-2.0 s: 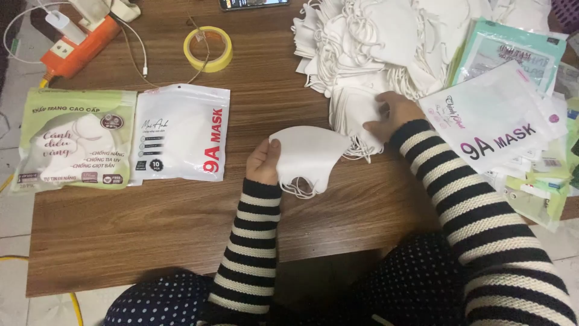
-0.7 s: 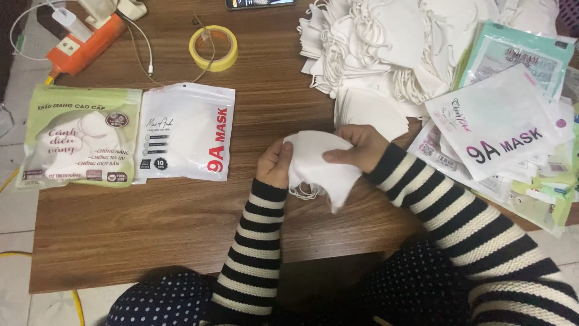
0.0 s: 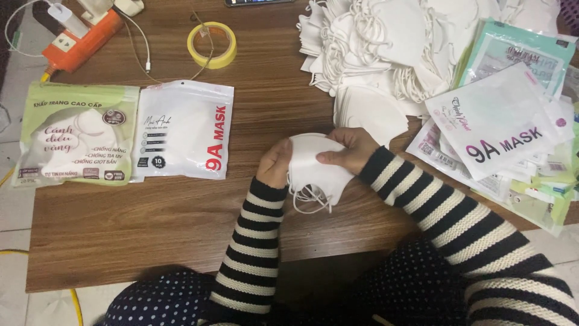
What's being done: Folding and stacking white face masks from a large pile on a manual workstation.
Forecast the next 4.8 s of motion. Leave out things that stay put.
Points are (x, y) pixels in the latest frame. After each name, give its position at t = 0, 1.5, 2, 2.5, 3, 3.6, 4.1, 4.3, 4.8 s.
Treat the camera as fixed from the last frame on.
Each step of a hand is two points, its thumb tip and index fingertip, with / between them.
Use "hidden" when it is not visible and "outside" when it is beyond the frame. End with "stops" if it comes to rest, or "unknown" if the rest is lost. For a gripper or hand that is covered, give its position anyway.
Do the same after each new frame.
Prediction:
stack of white face masks: (312, 168) (308, 158) (307, 159) (308, 155) (308, 157) (304, 161) (312, 167) (312, 168) (310, 161)
white face mask: (371, 112) (371, 112) (371, 112) (363, 120) (365, 122) (351, 138) (313, 165) (311, 167) hidden
left hand: (287, 143)/(301, 140) (279, 139)/(282, 133) (278, 139)/(283, 134) (280, 138)/(284, 135) (279, 138)/(284, 135) (281, 139)/(286, 137) (285, 142)/(295, 137) (298, 147)/(298, 139) (286, 142)/(289, 136)
right hand: (316, 157)/(324, 150) (370, 129)/(381, 107) (371, 126)/(383, 108) (372, 129)/(381, 114) (372, 127)/(389, 105) (359, 124)/(371, 111) (318, 150)/(326, 147) (316, 151)/(324, 150) (372, 125)/(386, 103)

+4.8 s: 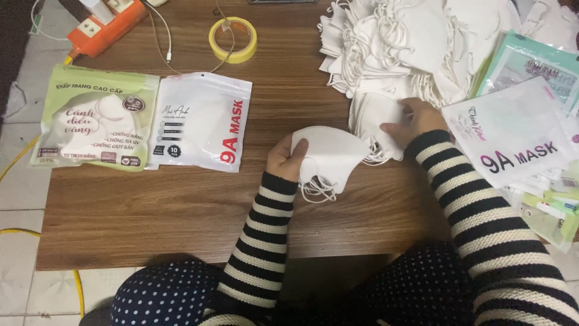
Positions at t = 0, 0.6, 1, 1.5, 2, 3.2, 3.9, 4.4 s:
white face mask: (381, 122) (379, 125) (373, 118) (334, 163) (335, 166) hidden hidden hidden
white face mask: hidden hidden hidden (385, 119) (385, 119) (385, 119) (386, 124) (389, 103)
left hand: (303, 138)/(306, 133) (301, 140)/(302, 135) (299, 138)/(302, 134) (304, 140)/(312, 139) (314, 147)/(318, 142) (306, 143)/(308, 136) stops
right hand: (389, 126)/(404, 105) (384, 126)/(399, 112) (385, 106)/(389, 103) (340, 150)/(345, 148) (336, 153)/(340, 150) (384, 129)/(401, 111) (400, 113)/(406, 99) (417, 85)/(417, 80)

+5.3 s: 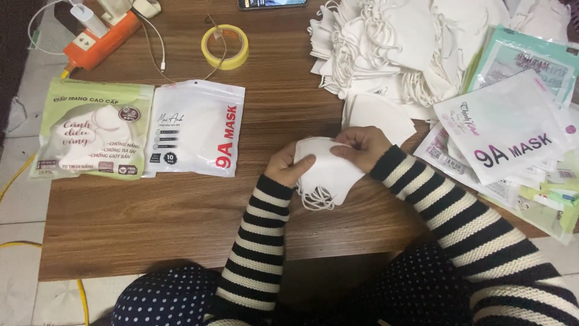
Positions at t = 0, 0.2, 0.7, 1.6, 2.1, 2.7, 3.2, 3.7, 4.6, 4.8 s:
stack of white face masks: (326, 170) (328, 169) (325, 171) (311, 162) (319, 170) (321, 170) (321, 172) (327, 172) (312, 151) (312, 151)
white face mask: (380, 116) (380, 116) (380, 116) (372, 125) (331, 160) (328, 163) (334, 170) (331, 172) hidden hidden
left hand: (312, 155)/(312, 141) (311, 158)/(314, 141) (307, 158)/(310, 140) (294, 144)/(292, 136) (296, 142)/(301, 138) (297, 143)/(303, 147) (294, 140)/(301, 141) (313, 156)/(312, 142) (296, 145)/(287, 129) (295, 144)/(284, 130)
right hand: (333, 150)/(335, 147) (353, 126)/(351, 122) (379, 129)/(391, 105) (390, 105)/(399, 90) (347, 143)/(343, 126) (340, 145)/(340, 136) (343, 147)/(344, 141) (334, 153)/(339, 140) (383, 127)/(394, 105) (383, 126)/(395, 104)

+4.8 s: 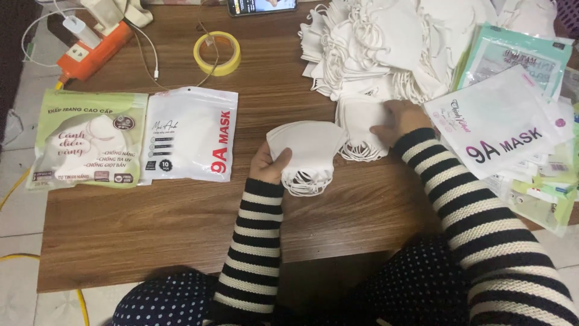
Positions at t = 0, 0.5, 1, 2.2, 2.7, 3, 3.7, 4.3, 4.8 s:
stack of white face masks: (307, 154) (307, 158) (314, 185) (313, 187) (311, 196) (296, 178) (294, 189) stops
white face mask: (365, 126) (382, 128) (358, 178) hidden hidden hidden hidden hidden hidden
left hand: (289, 147)/(279, 134) (291, 152)/(281, 139) (287, 169)/(290, 163) (319, 198)/(291, 152) (316, 215)/(284, 174) (316, 199)/(285, 172) (284, 170)/(289, 159) (281, 166)/(295, 158) (280, 166)/(296, 159)
right hand: (376, 127)/(387, 104) (385, 124)/(387, 114) (343, 161)/(346, 152) (323, 194)/(332, 160) (319, 184)/(322, 160) (309, 189)/(312, 172) (316, 187)/(310, 164) (321, 182)/(320, 142) (326, 172)/(313, 153)

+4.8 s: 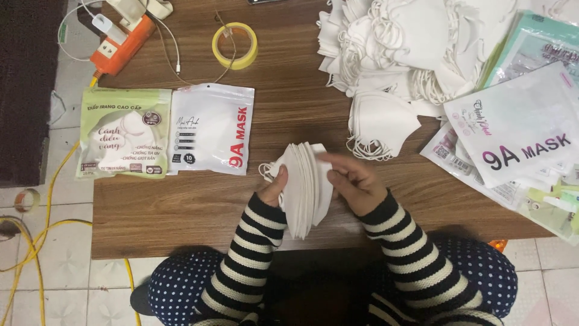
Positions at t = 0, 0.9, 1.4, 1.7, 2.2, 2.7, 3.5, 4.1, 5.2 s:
left hand: (287, 164)/(304, 155) (287, 171)/(299, 159) (288, 169)/(302, 159) (289, 171)/(301, 161) (288, 165)/(305, 162) (289, 165)/(303, 160) (289, 171)/(301, 162) (286, 169)/(300, 162) (293, 175)/(295, 159)
right hand: (329, 173)/(319, 153) (320, 189)/(317, 164) (329, 177)/(317, 161) (322, 187)/(318, 160) (330, 172)/(317, 159) (322, 180)/(317, 159) (325, 178)/(318, 153) (314, 193)/(314, 160) (317, 193)/(320, 151)

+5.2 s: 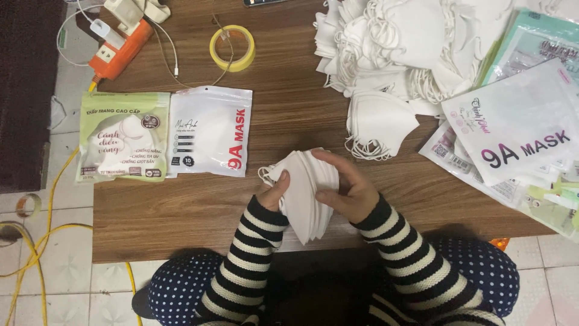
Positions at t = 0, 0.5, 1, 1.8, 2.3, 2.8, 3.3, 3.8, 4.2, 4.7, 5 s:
stack of white face masks: (305, 193) (304, 193) (304, 193) (305, 192) (310, 190) (312, 171) (307, 168) (124, 186) (101, 207) (320, 197) (378, 177)
white 9A MASK bag with purple lettering: (513, 122) (513, 122) (513, 122) (513, 122) (513, 122) (513, 122) (513, 122) (545, 118) (341, 172) (320, 191) (320, 191)
left hand: (292, 175)/(294, 159) (290, 176)/(294, 161) (288, 176)/(292, 163) (291, 177)/(293, 163) (308, 193)/(301, 170) (294, 190)/(287, 154) (299, 182)/(288, 157) (168, 201)/(144, 168) (153, 219)/(118, 181) (313, 213)/(318, 208) (338, 209)/(322, 174)
right hand: (316, 193)/(318, 151) (318, 184)/(313, 157) (323, 177)/(314, 158) (314, 193)/(311, 166) (323, 191)/(319, 154) (324, 181)/(324, 158) (362, 159)/(365, 137) (513, 162)/(511, 157) (303, 191)/(305, 168) (343, 211)/(321, 181) (367, 180)/(364, 155)

